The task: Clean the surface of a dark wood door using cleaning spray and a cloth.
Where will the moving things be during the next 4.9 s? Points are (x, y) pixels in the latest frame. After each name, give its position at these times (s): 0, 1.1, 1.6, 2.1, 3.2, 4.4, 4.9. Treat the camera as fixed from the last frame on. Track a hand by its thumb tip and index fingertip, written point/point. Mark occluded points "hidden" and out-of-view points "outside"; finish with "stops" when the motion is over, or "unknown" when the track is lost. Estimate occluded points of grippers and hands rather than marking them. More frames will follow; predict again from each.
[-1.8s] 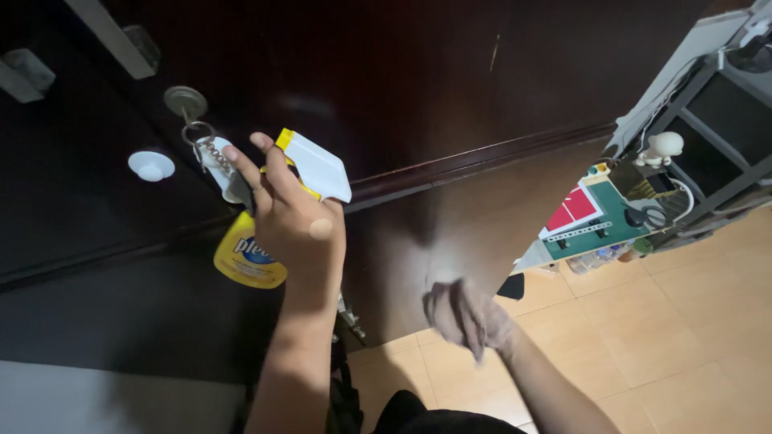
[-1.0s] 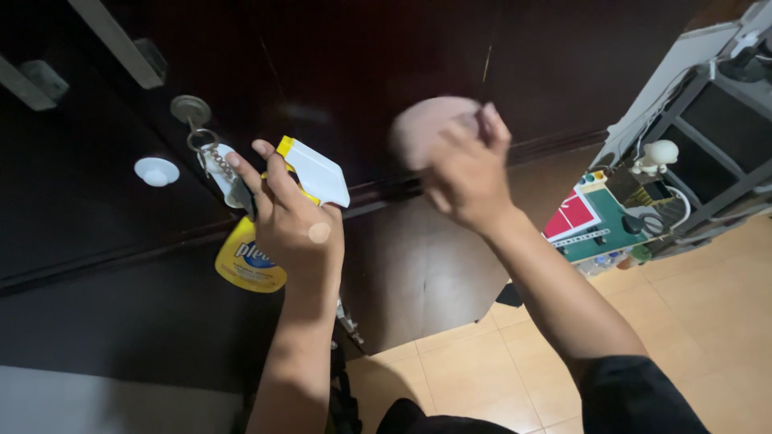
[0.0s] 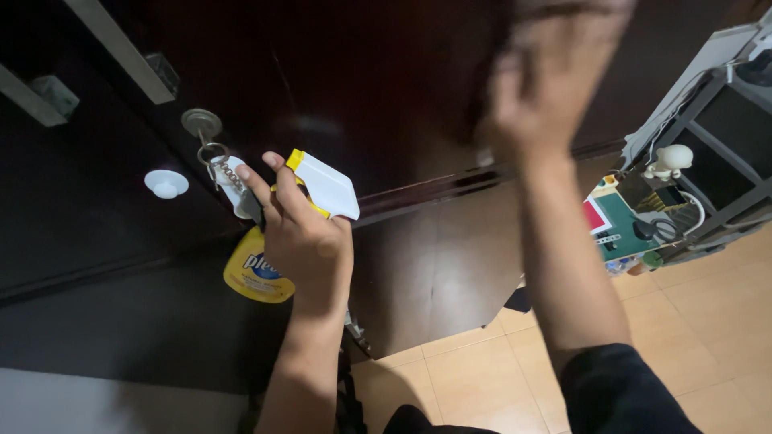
pinkish cleaning cloth: (549, 30) (643, 88) (385, 19) (655, 56) (655, 27) (542, 100) (494, 148)
left hand: (312, 200)/(268, 160) (318, 205)/(275, 161) (327, 210)/(280, 165) (311, 199)/(273, 162) (317, 203)/(278, 161) (309, 202)/(274, 163) (306, 197)/(275, 164)
right hand: (516, 58)/(533, 17) (623, 98)/(667, 72) (377, 67)/(380, 27) (633, 58)/(675, 28) outside (515, 140)/(518, 115) (473, 184)/(474, 168)

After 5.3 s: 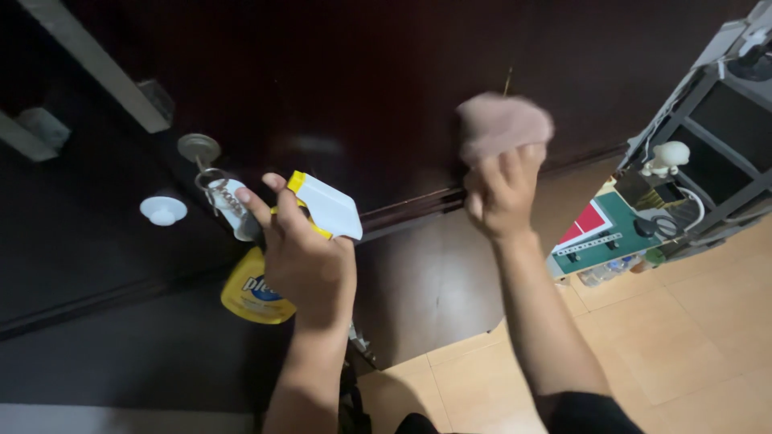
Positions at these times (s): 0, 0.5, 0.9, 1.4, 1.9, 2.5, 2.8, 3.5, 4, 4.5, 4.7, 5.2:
pinkish cleaning cloth: (503, 129) (538, 79) (621, 42) (642, 1) (602, 53) (562, 105) (479, 44) (602, 70) (573, 53) (511, 75) (527, 135) (541, 108)
right hand: (498, 154)/(497, 133) (554, 110)/(577, 70) (548, 92)/(574, 68) (558, 40)/outside unknown

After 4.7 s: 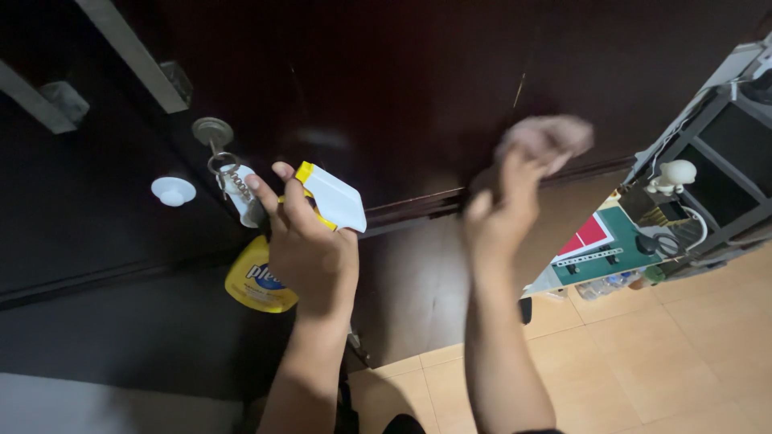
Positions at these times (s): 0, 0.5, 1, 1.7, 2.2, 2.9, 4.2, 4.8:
yellow spray bottle with white nozzle: (286, 244) (281, 244) (270, 250) (278, 245) (285, 245) (304, 242) stops
pinkish cleaning cloth: (544, 143) (562, 117) (511, 60) (496, 84) (543, 66) (619, 133) (449, 143) (465, 98)
left hand: (319, 210)/(291, 179) (319, 198)/(282, 174) (296, 206)/(263, 172) (319, 213)/(282, 176) (309, 208)/(273, 171) (337, 211)/(284, 175) (337, 214)/(307, 178) (331, 214)/(303, 180)
right hand: (487, 188)/(504, 140) (502, 168)/(521, 119) (455, 129)/(448, 100) (454, 148)/(453, 107) (495, 139)/(494, 93) (569, 179)/(584, 136) (440, 201)/(432, 163) (450, 150)/(446, 120)

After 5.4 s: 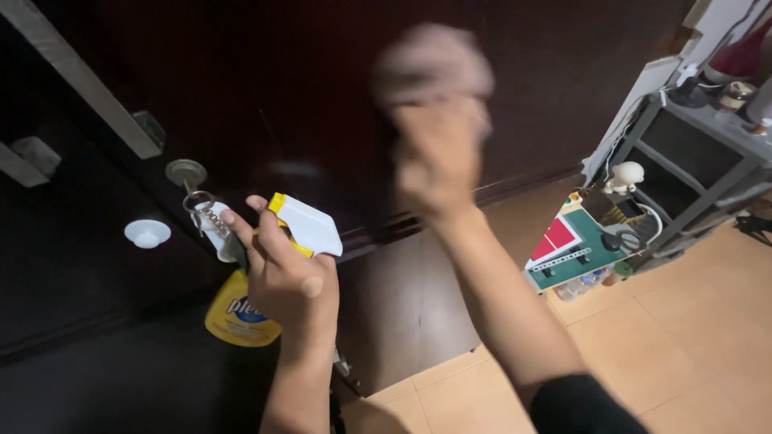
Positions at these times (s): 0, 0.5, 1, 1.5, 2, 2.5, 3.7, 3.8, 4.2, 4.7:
pinkish cleaning cloth: (433, 72) (595, 14) (535, 112) (498, 172) (466, 234) (432, 267) (405, 101) (435, 63) (536, 92) hidden
right hand: (440, 121)/(427, 75) (551, 58)/(559, 24) (488, 6)/(487, 2) (468, 215)/(474, 179) (450, 265)/(445, 243) (418, 294)/(411, 278) (388, 169)/(385, 147) (414, 122)/(411, 105) (497, 148)/(504, 100) unknown

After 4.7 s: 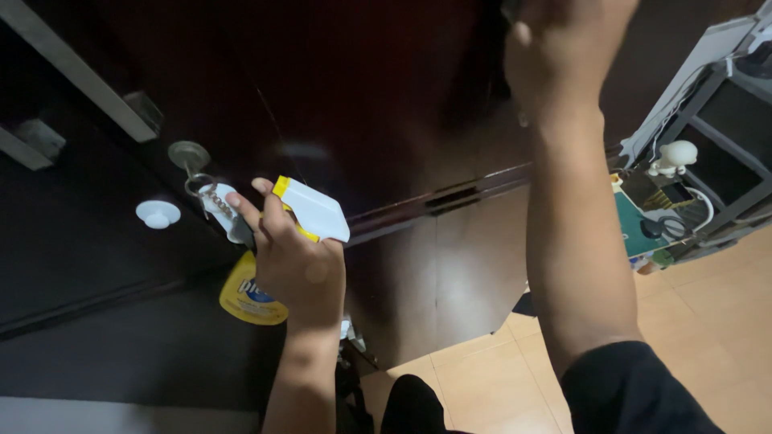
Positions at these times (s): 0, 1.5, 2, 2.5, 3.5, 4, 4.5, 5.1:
yellow spray bottle with white nozzle: (276, 256) (401, 323) (405, 322) (395, 317) (371, 339) (371, 336) (379, 329) (386, 329)
pinkish cleaning cloth: hidden (531, 239) (498, 265) (516, 222) (409, 278) (490, 272) (533, 229) (514, 214)
left hand: (288, 219)/(271, 196) (429, 300)/(427, 283) (435, 307)/(433, 290) (424, 309)/(424, 286) (395, 337)/(391, 317) (393, 331)/(399, 303) (404, 328)/(407, 300) (407, 330)/(412, 301)

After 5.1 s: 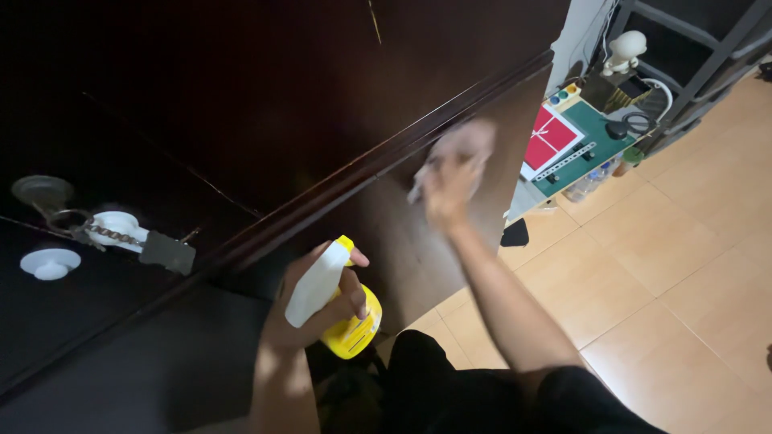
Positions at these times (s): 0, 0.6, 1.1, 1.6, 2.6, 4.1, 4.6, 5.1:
yellow spray bottle with white nozzle: (338, 301) (337, 306) (294, 349) (276, 365) (301, 352) (290, 272) (287, 279) (283, 281)
pinkish cleaning cloth: (460, 149) (404, 241) (490, 185) (382, 178) (450, 223) (467, 194) (451, 163) (383, 241)
left hand: (360, 297)/(360, 266) (363, 304)/(361, 278) (315, 351)/(314, 333) (296, 368)/(299, 337) (320, 354)/(321, 335) (316, 269)/(328, 237) (309, 280)/(324, 245) (304, 283)/(321, 249)
right hand: (429, 178)/(446, 156) (390, 255)/(395, 239) (456, 194)/(475, 180) (356, 212)/(373, 179) (428, 225)/(450, 211) (444, 194)/(470, 183) (416, 186)/(434, 162) (369, 269)/(368, 250)

